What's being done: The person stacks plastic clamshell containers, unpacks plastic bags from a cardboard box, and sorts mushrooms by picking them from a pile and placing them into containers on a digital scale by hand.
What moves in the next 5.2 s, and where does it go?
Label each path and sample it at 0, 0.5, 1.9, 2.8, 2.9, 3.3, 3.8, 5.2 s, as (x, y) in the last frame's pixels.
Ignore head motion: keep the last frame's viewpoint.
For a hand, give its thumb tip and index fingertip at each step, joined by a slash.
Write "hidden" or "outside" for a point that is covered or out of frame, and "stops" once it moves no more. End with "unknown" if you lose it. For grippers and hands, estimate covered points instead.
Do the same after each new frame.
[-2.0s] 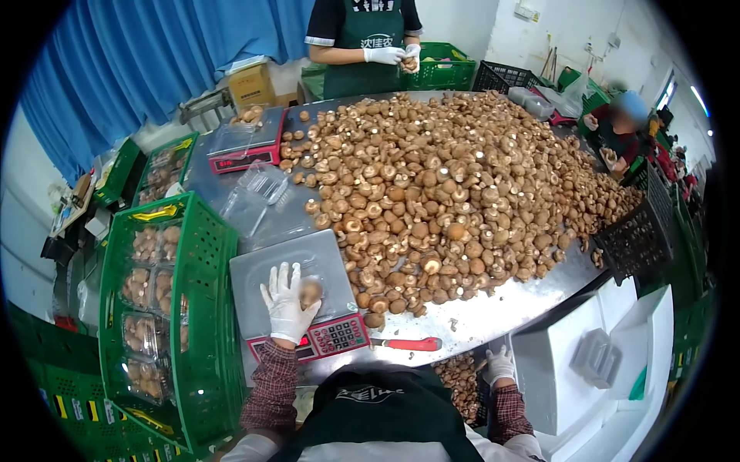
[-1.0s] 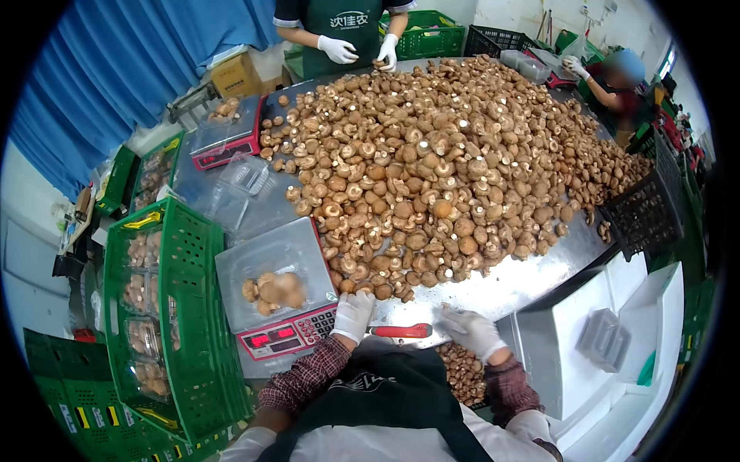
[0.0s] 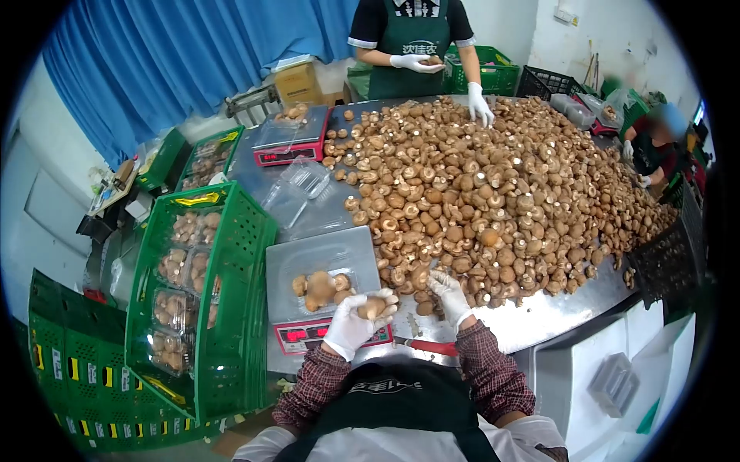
brown shiitake mushroom: (372, 308) (407, 322) (345, 287) stops
brown shiitake mushroom: hidden hidden hidden (434, 264) (422, 273) (392, 281) (376, 292) (374, 332)
brown shiitake mushroom: hidden hidden hidden (452, 237) (443, 243) (433, 257) (438, 267) (385, 306)
left hand: (360, 293)/(385, 290) (414, 309)/(420, 297) (345, 303)/(321, 270) (419, 296)/(406, 261) (423, 294)/(408, 259) (381, 282)/(387, 263) (362, 276)/(392, 272) (375, 322)/(387, 308)
right hand: (423, 281)/(419, 275) (420, 304)/(410, 286) (479, 227)/(474, 202) (434, 264)/(440, 239) (422, 273)/(431, 247) (449, 257)/(426, 251) (454, 266)/(423, 268) (391, 314)/(381, 293)

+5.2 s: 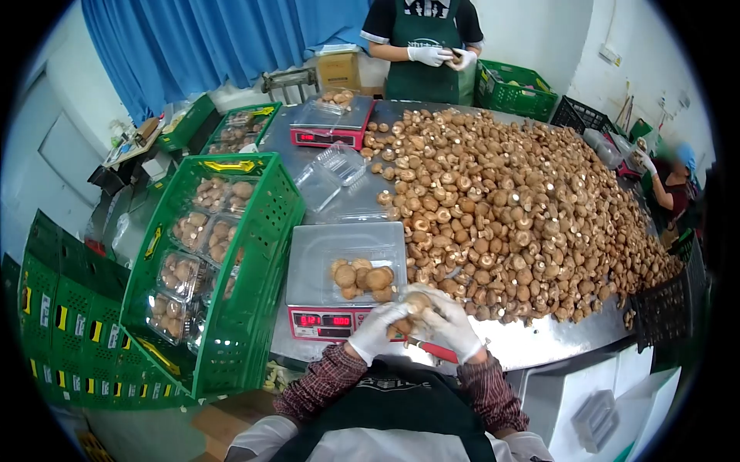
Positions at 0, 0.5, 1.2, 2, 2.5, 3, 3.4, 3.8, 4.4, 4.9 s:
brown shiitake mushroom: (399, 328) (338, 283) (349, 267) hidden hidden hidden hidden hidden hidden hidden
brown shiitake mushroom: (416, 304) (371, 295) stops
white-stemmed shiitake mushroom: hidden hidden hidden hidden hidden (448, 278) (344, 265) (307, 266) (285, 276) (274, 287)
large shiitake mushroom: hidden hidden hidden hidden hidden (451, 306) (457, 273) (437, 273) (409, 277) (394, 261)
left hand: (402, 318)/(415, 306) (318, 284)/(344, 270) (362, 277)/(334, 243) (361, 290)/(350, 261) (361, 290)/(345, 257) (455, 287)/(450, 246) (326, 251)/(357, 245) (290, 254)/(322, 249) (270, 267)/(296, 259) (258, 277)/(282, 269)
right hand: (425, 312)/(416, 290) (410, 270)/(397, 249) (425, 304)/(422, 288) (504, 209)/(512, 183) (456, 239)/(464, 224) (466, 264)/(445, 261) (482, 271)/(459, 262) (451, 282)/(438, 264) (408, 294)/(429, 251) (391, 280)/(416, 240)

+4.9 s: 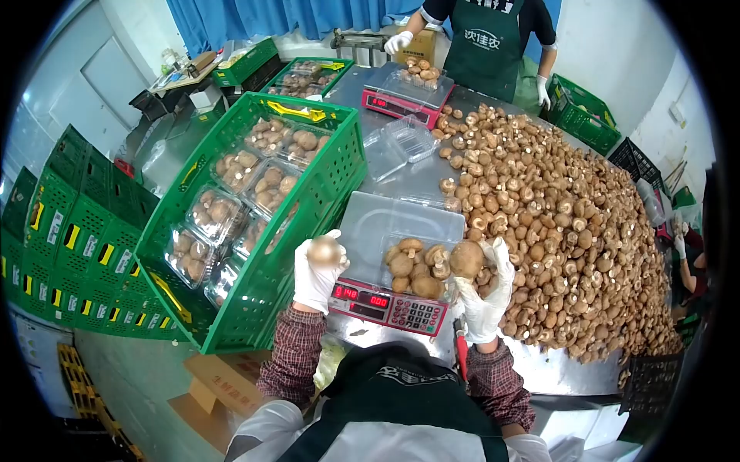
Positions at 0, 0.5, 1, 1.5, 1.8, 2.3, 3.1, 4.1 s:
clear clamshell container of mushrooms: (417, 268) (417, 268) (417, 268) (417, 268) (417, 268) (417, 268) (417, 268) (216, 217)
white-stemmed shiitake mushroom: (324, 252) (349, 271) (374, 277) (399, 281) (399, 281) (404, 261) (400, 243) hidden
large shiitake mushroom: (466, 259) (437, 266) (437, 266) (437, 266) (437, 266) (437, 266) (437, 266) (222, 232)
left hand: (309, 238)/(336, 235) (349, 253)/(359, 255) (370, 258)/(383, 237) (376, 271)/(381, 261) (365, 266)/(369, 253) (406, 266)/(410, 246) (333, 249)/(339, 245) (160, 238)/(165, 227)
right hand: (456, 278)/(495, 244) (477, 267)/(480, 247) (415, 237)/(405, 220) (434, 240)/(427, 225) (445, 225)/(446, 209) (443, 216)/(457, 195) (448, 229)/(460, 193) (339, 218)/(333, 195)

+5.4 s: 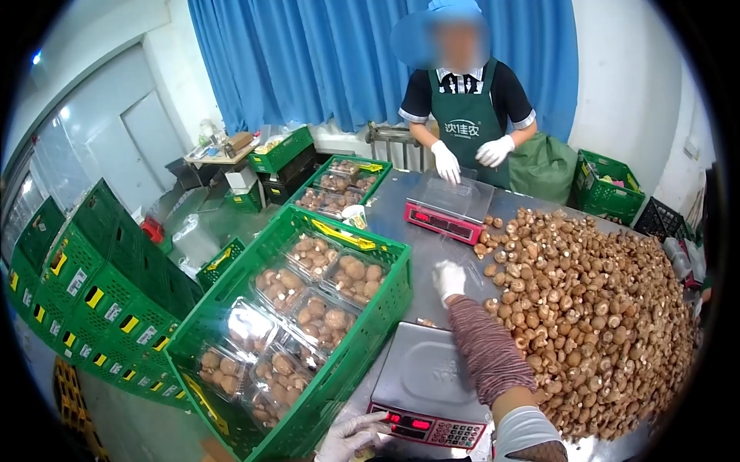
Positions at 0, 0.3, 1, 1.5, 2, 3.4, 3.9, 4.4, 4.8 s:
clear plastic clamshell container: (445, 312) (441, 357) (439, 390) stops
large clear plastic bag: hidden hidden hidden hidden hidden hidden hidden (261, 451) outside
crumpled clear plastic bag: hidden hidden outside outside outside (277, 461) (266, 455) (266, 455) outside
left hand: (373, 431)/(382, 417) (403, 414)/(409, 403) outside outside outside outside outside outside outside
right hand: (437, 273)/(437, 273) (469, 371)/(459, 363) (466, 445)/(458, 440) outside outside (257, 458)/(253, 451) outside outside outside

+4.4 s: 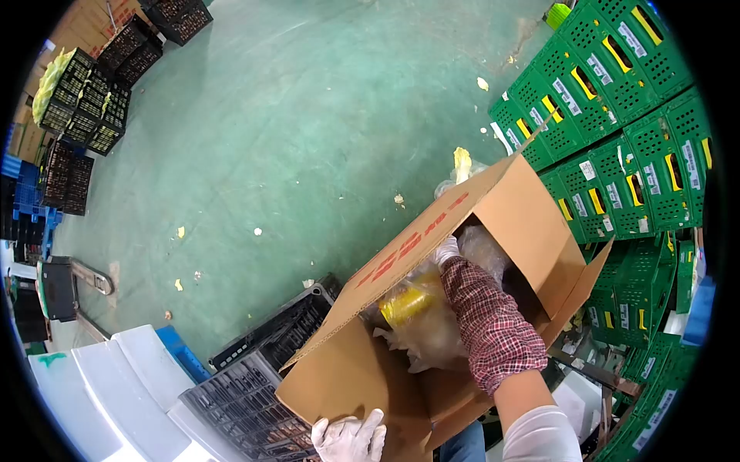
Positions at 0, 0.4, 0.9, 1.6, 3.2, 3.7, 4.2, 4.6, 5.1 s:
brown cardboard box: (439, 300) (463, 333) (463, 315) (555, 392) stops
large clear plastic bag: (476, 248) (431, 278) (452, 270) hidden hidden hidden hidden hidden hidden
crumpled clear plastic bag: (430, 329) (465, 346) (486, 390) hidden hidden hidden hidden hidden hidden
left hand: (380, 427)/(378, 415) (387, 421)/(383, 410) (398, 401)/(384, 383) (598, 424)/(610, 405) unknown
right hand: (421, 239)/(425, 235) (442, 288)/(443, 279) (511, 332)/(506, 319) unknown

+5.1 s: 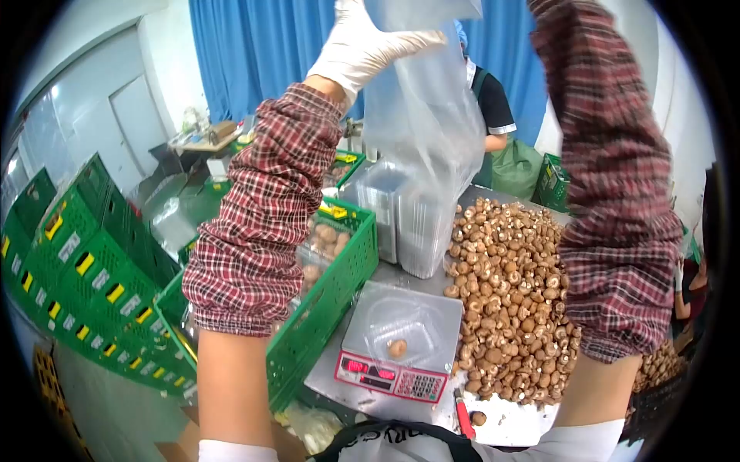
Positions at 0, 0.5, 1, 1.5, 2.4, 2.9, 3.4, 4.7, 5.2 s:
large clear plastic bag: (422, 110) (148, 225) outside hidden hidden hidden hidden hidden hidden
brown shiitake mushroom: hidden hidden hidden hidden (458, 267) (513, 361) (500, 367) (452, 396) (466, 394)
brown shiitake mushroom: hidden hidden hidden hidden hidden hidden hidden (542, 316) (526, 349)
left hand: (434, 33)/outside (82, 223)/(87, 200) outside (323, 434)/(322, 428) (410, 370)/(418, 352) (512, 372)/(517, 334) (496, 358)/(507, 362) (460, 386)/(467, 385) (486, 364)/(498, 365)
right hand: outside (90, 162)/(70, 57) (139, 418)/(100, 407) (531, 261)/(530, 249) (458, 267)/(456, 263) (537, 377)/(532, 368) (551, 442)/(559, 438) (536, 317)/(544, 308) (546, 344)/(521, 331)

